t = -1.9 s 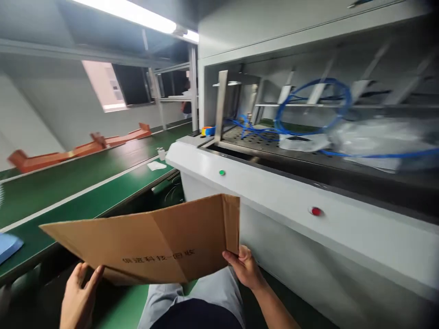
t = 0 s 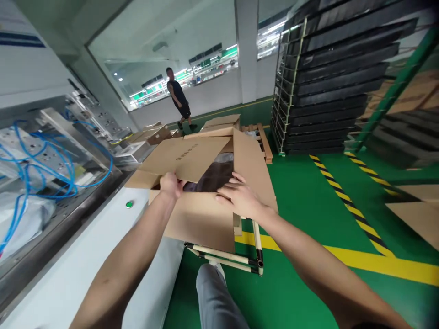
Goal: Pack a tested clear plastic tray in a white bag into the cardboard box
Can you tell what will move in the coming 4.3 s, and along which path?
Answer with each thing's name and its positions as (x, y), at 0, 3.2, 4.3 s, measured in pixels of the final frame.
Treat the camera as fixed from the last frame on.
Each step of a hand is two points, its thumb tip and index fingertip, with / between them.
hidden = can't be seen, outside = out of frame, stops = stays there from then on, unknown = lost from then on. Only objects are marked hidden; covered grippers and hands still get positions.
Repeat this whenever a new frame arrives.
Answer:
flat brown cardboard sheet with printed text: (187, 157) (209, 176) hidden
left hand: (178, 172)/(175, 164) (203, 184)/(205, 181) outside

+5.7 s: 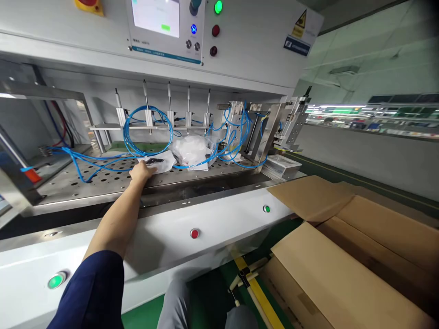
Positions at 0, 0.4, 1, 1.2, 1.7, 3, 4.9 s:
clear plastic tray: (158, 164) (152, 154) (176, 155) (184, 167) (193, 183) (240, 187) (284, 163)
left hand: (157, 168)/(146, 164) (155, 157)/(143, 155) (185, 168)/(183, 159) (190, 183)/(194, 165) (200, 200)/(208, 183) (201, 199)/(209, 190) (201, 199)/(210, 194)

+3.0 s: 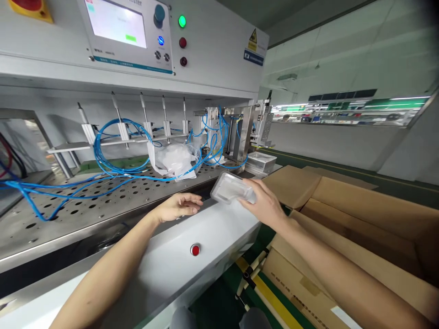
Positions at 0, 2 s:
clear plastic tray: (232, 190) (262, 159)
right hand: (241, 196)/(242, 180) (274, 166)/(273, 165)

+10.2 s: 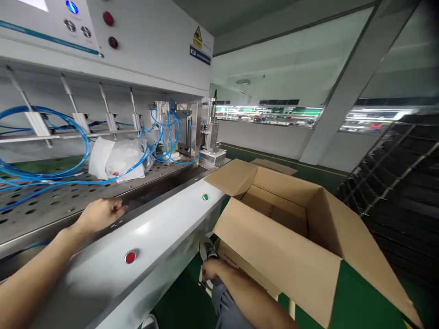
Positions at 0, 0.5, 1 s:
left hand: (123, 207)/(112, 216) (130, 215)/(117, 223) (130, 216)/(119, 221)
right hand: (205, 285)/(208, 282) (193, 284)/(196, 284) (184, 279)/(184, 283)

